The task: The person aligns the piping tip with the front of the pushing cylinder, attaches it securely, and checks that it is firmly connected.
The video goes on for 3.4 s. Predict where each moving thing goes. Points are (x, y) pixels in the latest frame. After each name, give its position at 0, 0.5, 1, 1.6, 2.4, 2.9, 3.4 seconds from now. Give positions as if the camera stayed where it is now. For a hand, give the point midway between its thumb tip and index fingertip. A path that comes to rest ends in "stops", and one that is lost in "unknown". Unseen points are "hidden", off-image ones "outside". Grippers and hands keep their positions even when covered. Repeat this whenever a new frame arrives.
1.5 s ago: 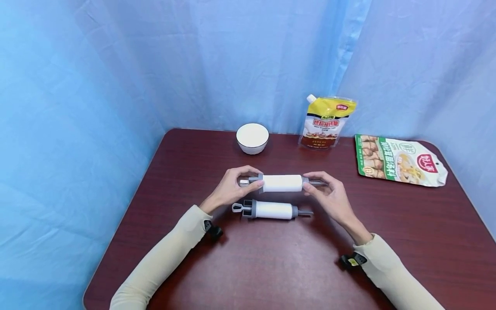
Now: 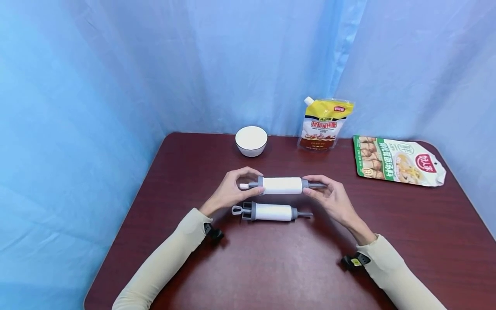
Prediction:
white and gray piping syringe: (282, 185) (280, 184) (278, 181) (273, 175) stops
left hand: (267, 183) (266, 182) (264, 180) (262, 175) stops
right hand: (307, 184) (305, 182) (302, 179) (295, 173) stops

